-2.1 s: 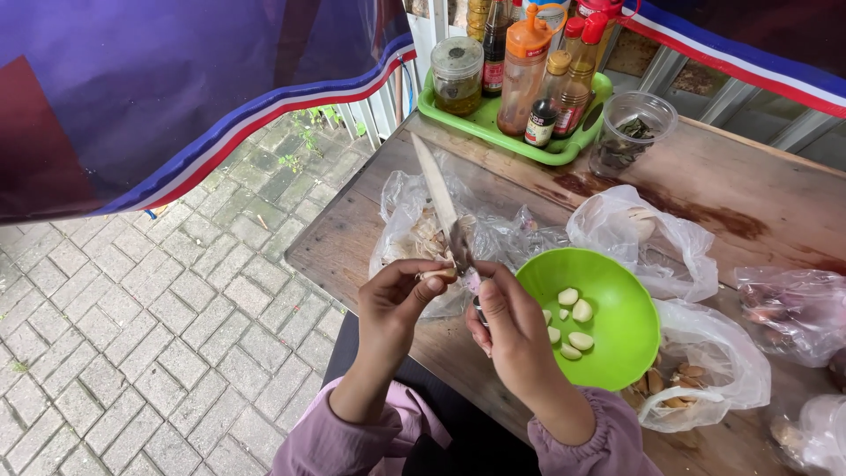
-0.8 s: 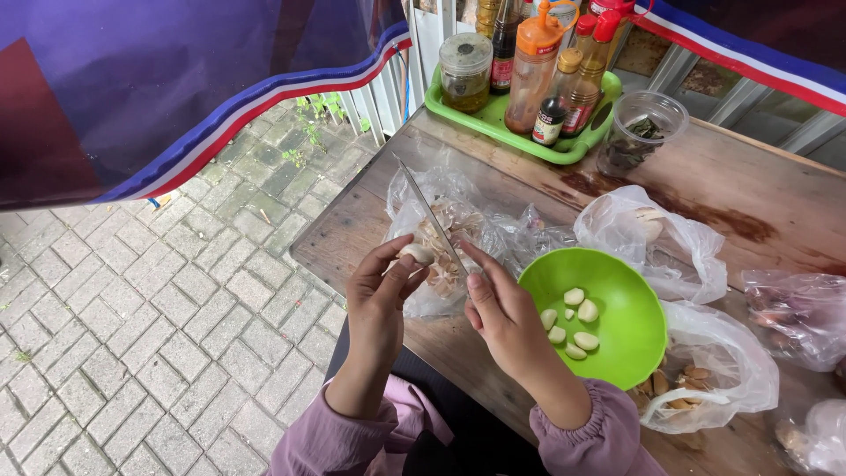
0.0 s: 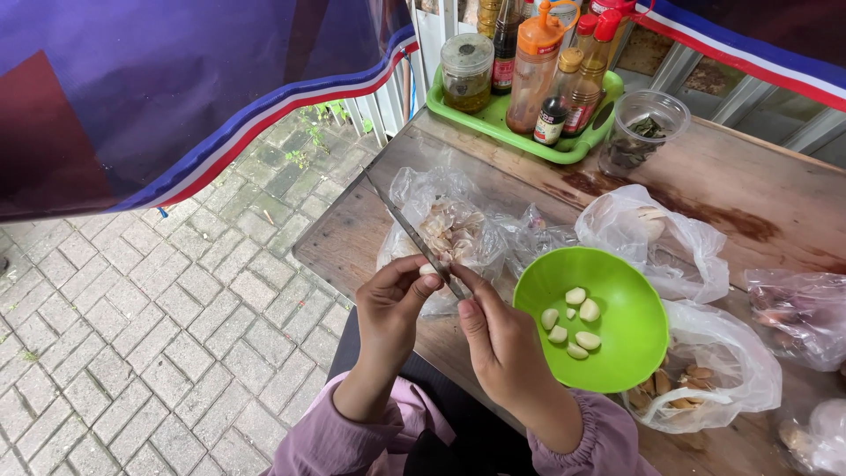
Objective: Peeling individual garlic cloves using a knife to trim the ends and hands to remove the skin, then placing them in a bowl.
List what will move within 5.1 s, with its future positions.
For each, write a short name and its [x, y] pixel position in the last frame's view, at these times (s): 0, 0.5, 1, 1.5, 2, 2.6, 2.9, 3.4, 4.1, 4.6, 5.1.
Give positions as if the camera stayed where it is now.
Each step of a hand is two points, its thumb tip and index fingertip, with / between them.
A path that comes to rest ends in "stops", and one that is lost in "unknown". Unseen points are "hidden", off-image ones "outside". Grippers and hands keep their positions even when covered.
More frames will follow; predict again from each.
kitchen knife with dark handle: [435, 262] [439, 256] [448, 249] [455, 243] [455, 265] [457, 253] [456, 258] [427, 278] [444, 263] [422, 289] [414, 289]
garlic clove: [432, 270] [435, 273] [439, 275] [447, 269] [430, 283] [399, 262] [407, 257] [420, 257] [441, 276] hidden hidden
left hand: [438, 279]/[430, 260] [435, 280]/[432, 268] [443, 284]/[440, 264] [451, 284]/[441, 262] [433, 291]/[422, 275] [390, 272]/[386, 242] [399, 264]/[398, 246] [417, 276]/[416, 246] [451, 292]/[444, 261] [417, 280]/[419, 262] [411, 288]/[412, 282]
right hand: [465, 305]/[454, 267] [469, 303]/[450, 271] [477, 292]/[457, 279] [485, 287]/[460, 275] [482, 290]/[452, 288] [484, 272]/[461, 262] [476, 274]/[461, 268] [449, 313]/[445, 262] [468, 300]/[453, 255] [447, 323]/[444, 269] [439, 324]/[440, 273]

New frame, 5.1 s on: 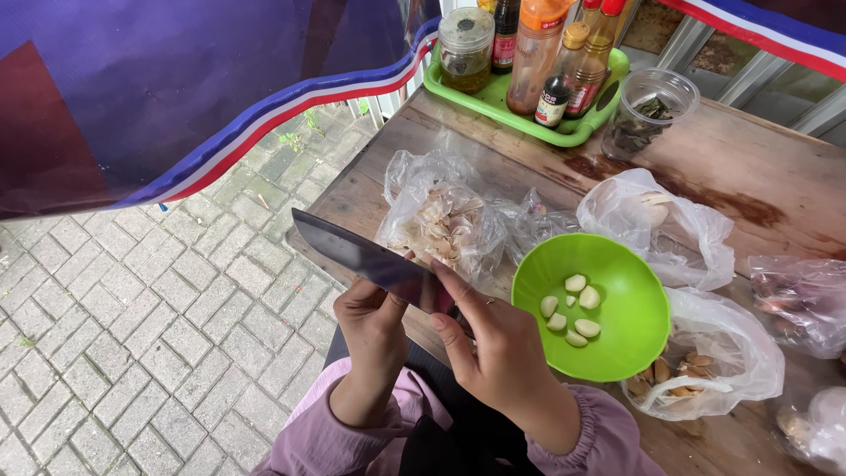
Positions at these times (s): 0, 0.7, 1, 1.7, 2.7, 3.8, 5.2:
kitchen knife with dark handle: [411, 282] [449, 261] [452, 272] [482, 243] [441, 247] [456, 250] [451, 248]
left hand: [409, 279]/[409, 273] [413, 267]/[410, 249] [425, 262]/[429, 247] [423, 273]/[425, 246] [425, 265]/[429, 241] [408, 259]/[412, 234] [405, 260]/[410, 235]
right hand: [438, 318]/[438, 265] [473, 285]/[444, 273] [471, 287]/[448, 268] [510, 267]/[478, 259] [473, 276]/[450, 256] [472, 267]/[465, 239] [468, 277]/[456, 238]

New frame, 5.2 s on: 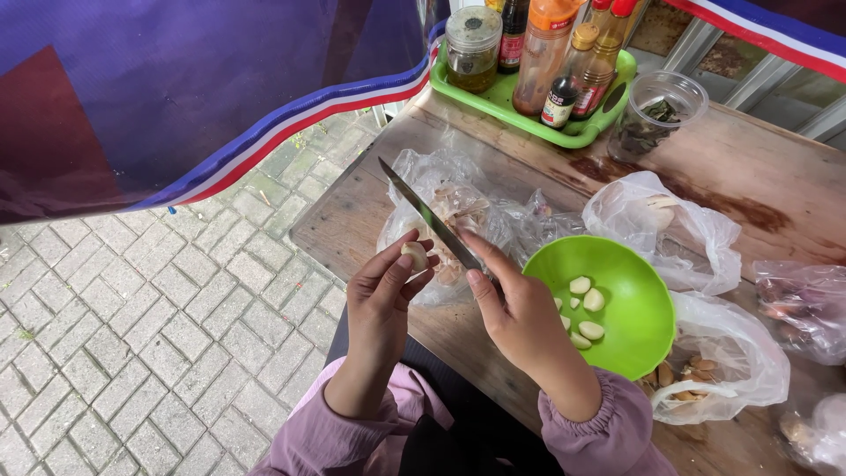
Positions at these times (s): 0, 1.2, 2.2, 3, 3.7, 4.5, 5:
kitchen knife with dark handle: [456, 246] [418, 283] [436, 272] [456, 260] [473, 256] [436, 276] [440, 261]
garlic clove: [414, 257] [433, 264] [431, 258] [431, 263] [430, 270] stops
left hand: [410, 257]/[415, 233] [428, 278]/[429, 243] [425, 273]/[424, 248] [419, 269]/[427, 243] [427, 274]/[427, 244] [433, 281]/[430, 262] [426, 282]/[420, 252]
right hand: [473, 275]/[461, 235] [448, 317]/[441, 258] [459, 303]/[440, 256] [485, 280]/[452, 264] [498, 275]/[462, 266] [463, 308]/[446, 267] [473, 299]/[449, 268]

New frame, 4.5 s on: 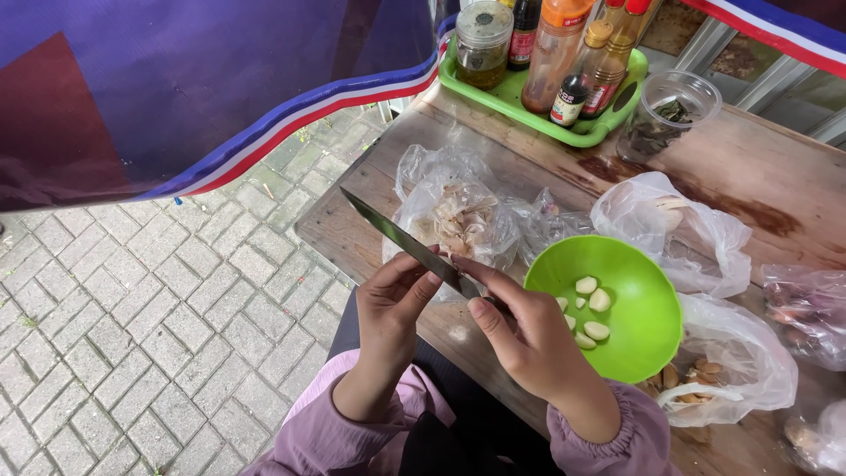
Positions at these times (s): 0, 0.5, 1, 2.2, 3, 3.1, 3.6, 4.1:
kitchen knife with dark handle: [444, 271] [447, 256] [444, 263] [469, 245] [452, 260] [450, 262] [452, 260] [632, 231]
garlic clove: [435, 266] [434, 267] [438, 266] [443, 248] [396, 245] [395, 245] [399, 247] [451, 275]
left hand: [440, 276]/[437, 257] [433, 277]/[427, 247] [435, 277]/[429, 250] [438, 259]/[434, 237] [390, 257]/[386, 234] [390, 256]/[385, 234] [392, 259]/[388, 236] [446, 287]/[450, 263]
right hand: [471, 304]/[454, 262] [481, 295]/[456, 263] [478, 304]/[452, 263] [497, 275]/[467, 254] [469, 280]/[473, 236] [465, 285]/[467, 244] [466, 280]/[471, 264] [641, 241]/[656, 195]

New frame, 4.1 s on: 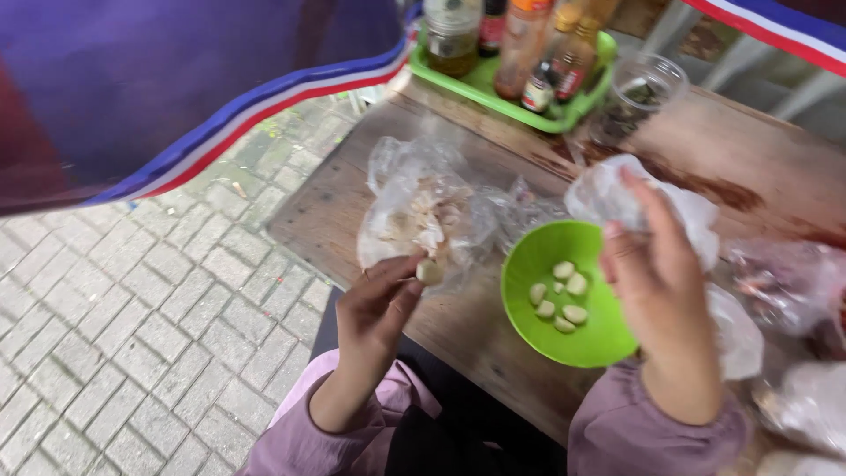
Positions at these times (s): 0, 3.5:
kitchen knife with dark handle: [605, 218] outside
left hand: [423, 284]/[426, 258] [541, 308]/[595, 311]
right hand: [614, 228]/[628, 181] outside

